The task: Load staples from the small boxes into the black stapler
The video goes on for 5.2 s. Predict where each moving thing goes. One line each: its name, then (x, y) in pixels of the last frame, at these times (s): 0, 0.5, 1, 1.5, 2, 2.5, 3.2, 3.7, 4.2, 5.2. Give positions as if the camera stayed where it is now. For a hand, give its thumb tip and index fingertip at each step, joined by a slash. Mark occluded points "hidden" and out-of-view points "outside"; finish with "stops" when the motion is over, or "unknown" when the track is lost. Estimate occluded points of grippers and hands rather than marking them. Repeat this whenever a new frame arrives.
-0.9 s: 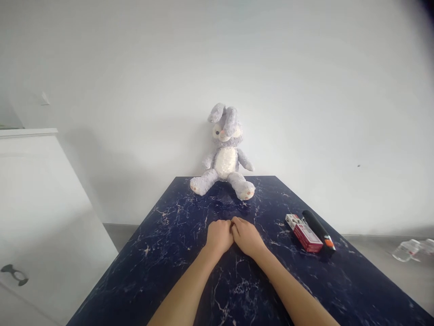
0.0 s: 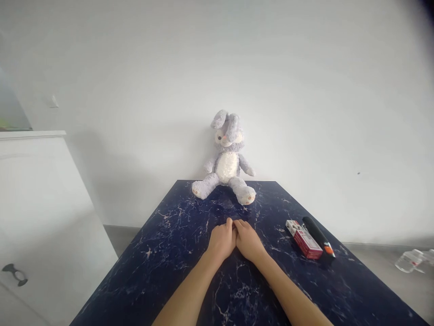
black stapler with orange tab: (319, 239) (319, 239) (319, 239) (319, 239) (319, 239) (319, 239) (319, 239) (319, 239) (319, 239) (312, 228)
left hand: (235, 228)/(232, 225) (234, 228)/(233, 227) (234, 228)/(234, 230) (235, 227)/(234, 229) (235, 228)/(235, 230) (234, 228)/(236, 230) (235, 228)/(236, 231) (234, 229)/(236, 231) (234, 229)/(236, 231) (185, 233)/(187, 224)
right hand: (240, 232)/(232, 230) (240, 231)/(232, 229) (240, 231)/(233, 230) (240, 231)/(233, 230) (241, 232)/(233, 230) (241, 232)/(233, 229) (241, 231)/(233, 230) (241, 232)/(233, 230) (241, 232)/(233, 230) (311, 226)/(308, 224)

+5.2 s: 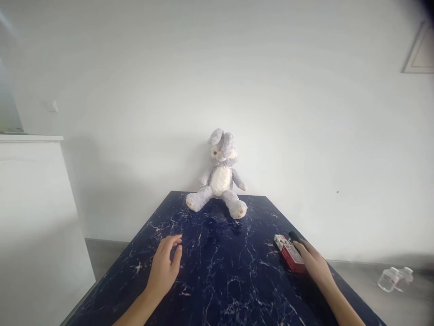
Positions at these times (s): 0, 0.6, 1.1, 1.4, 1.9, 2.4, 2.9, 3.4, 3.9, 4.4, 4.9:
black stapler with orange tab: (298, 243) (255, 247) (187, 241) (181, 250) (184, 247) (189, 240) stops
red and white staple box: (294, 256) (248, 259) (175, 252) (170, 252) (170, 253) (165, 248) (165, 243) (164, 244) (162, 240) (162, 234) (152, 241)
small white box with picture: (281, 241) (240, 244) (179, 237) (175, 237) (178, 237) (179, 234) stops
left hand: (180, 245)/(182, 237) (185, 253)/(192, 238) (169, 240)/(168, 230) (172, 248)/(175, 235) (176, 265)/(178, 237) (175, 246)/(176, 243) (174, 245)/(176, 247) (163, 249)/(167, 235) (163, 241)/(164, 233) (162, 237)/(158, 229) (155, 239)/(156, 235)
right hand: (297, 241)/(295, 239) (251, 248)/(253, 238) (185, 242)/(191, 235) (198, 232)/(195, 229) (195, 227)/(188, 235) (211, 221)/(199, 228) (214, 221)/(201, 227) (211, 241)/(203, 239) (212, 239)/(206, 232) (214, 232)/(212, 228) (216, 231)/(212, 228)

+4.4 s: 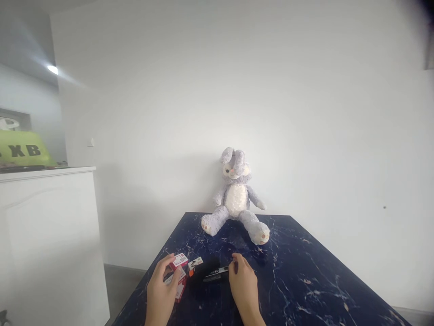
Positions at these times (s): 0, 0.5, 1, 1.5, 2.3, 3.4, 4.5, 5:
black stapler with orange tab: (208, 271) (207, 271) (208, 271) (209, 271) (217, 273) stops
red and white staple box: (178, 263) (168, 271) hidden hidden (172, 272) stops
red and white staple box: (178, 276) (178, 276) (178, 274) (184, 267) (202, 278) (227, 303) (221, 294) (226, 303)
strip of silver staples: hidden hidden hidden (232, 270) (233, 307) hidden (235, 293) (237, 300)
left hand: (178, 267)/(174, 257) (171, 269)/(172, 264) (180, 273)/(180, 270) (185, 269)/(185, 259) (202, 284)/(203, 270) (220, 308)/(224, 294) (218, 303)/(214, 307) (222, 317)/(216, 317)
right hand: (234, 262)/(231, 256) (236, 261)/(232, 256) (237, 263)/(234, 258) (236, 272)/(234, 274) (238, 304)/(237, 309) (236, 293)/(229, 295) (243, 296)/(235, 295) (243, 300)/(234, 300)

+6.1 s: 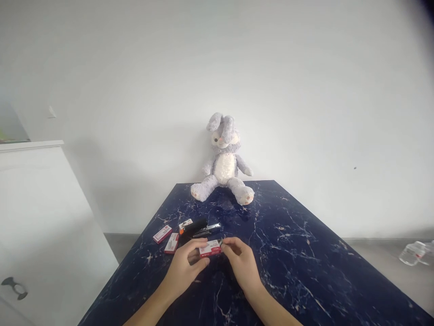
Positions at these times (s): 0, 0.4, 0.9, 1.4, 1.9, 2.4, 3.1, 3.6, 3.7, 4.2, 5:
black stapler with orange tab: (198, 228) (198, 228) (198, 228) (198, 228) (198, 228) (198, 228) (194, 233) (196, 233) (195, 234) (197, 234) (197, 242)
left hand: (209, 258)/(209, 245) (206, 256)/(205, 248) (207, 258)/(210, 254) (206, 259)/(210, 257) (205, 258)/(209, 255) (206, 255)/(212, 235) (186, 241)/(184, 225) (190, 245)/(189, 229) (190, 246)/(190, 231) (176, 233)/(173, 225) (177, 235)/(180, 231)
right hand: (223, 243)/(222, 242) (218, 246)/(215, 243) (220, 244)/(217, 242) (219, 244)/(217, 243) (220, 243)/(214, 243) (212, 258)/(208, 244) (215, 238)/(215, 219) (211, 236)/(216, 218) (211, 236)/(217, 217) (210, 240)/(212, 218) (204, 246)/(207, 233)

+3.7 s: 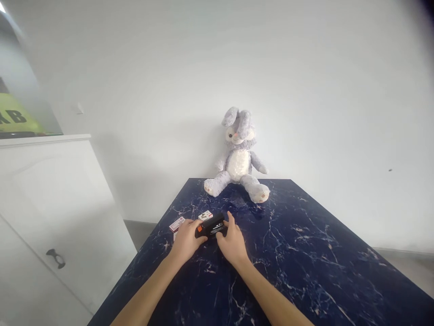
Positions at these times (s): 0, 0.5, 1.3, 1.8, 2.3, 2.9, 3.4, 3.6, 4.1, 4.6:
black stapler with orange tab: (211, 225) (213, 226) (213, 233) (212, 235) (231, 273) (240, 261) (246, 270) (245, 274) (246, 283) (257, 285)
red and white staple box: (177, 224) hidden hidden hidden (186, 256) (193, 317) stops
red and white staple box: hidden hidden hidden hidden outside outside outside outside outside (250, 312)
red and white staple box: hidden (192, 231) hidden hidden hidden outside stops
small white box with picture: (205, 216) (205, 216) (205, 216) (205, 216) (205, 216) (226, 242) (222, 243) stops
left hand: (205, 237)/(204, 223) (191, 224)/(189, 216) (192, 226)/(195, 222) (188, 233)/(197, 225) (195, 236)/(200, 236) (222, 241)/(225, 237) (223, 253)/(227, 254) (219, 265)/(226, 264) (198, 263)/(211, 249) (237, 300)/(225, 265)
right hand: (225, 230)/(231, 212) (224, 233)/(226, 212) (219, 238)/(221, 226) (220, 243)/(221, 225) (240, 264)/(236, 257) (249, 254)/(244, 251) (249, 270)/(251, 261) (249, 274)/(251, 264) (256, 277)/(255, 266) (253, 274)/(254, 266)

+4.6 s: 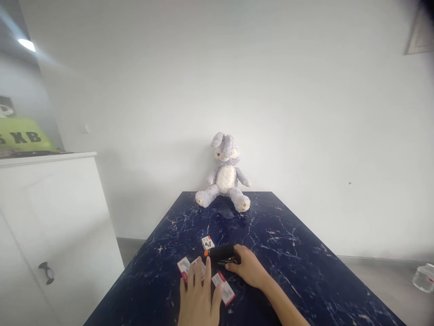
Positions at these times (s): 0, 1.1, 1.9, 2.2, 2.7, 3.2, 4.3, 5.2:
black stapler with orange tab: (221, 255) (216, 252) (203, 253) (203, 253) (203, 253) (203, 253) (203, 253) hidden
red and white staple box: (223, 288) (226, 297) (216, 287) (222, 256) (216, 262) (215, 256) (216, 259) (210, 255)
left hand: (216, 286)/(209, 261) (202, 255)/(211, 247) (202, 267)/(203, 257) (210, 274)/(213, 255) (208, 264)/(214, 252) (206, 257)/(205, 256) (207, 256)/(210, 255) (200, 249)/(205, 249)
right hand: (230, 265)/(231, 259) (232, 259)/(232, 258) (214, 296)/(212, 282) (220, 251)/(222, 249) (217, 256)/(216, 265) (219, 253)/(218, 255) (219, 251)/(215, 259) (223, 250)/(222, 248)

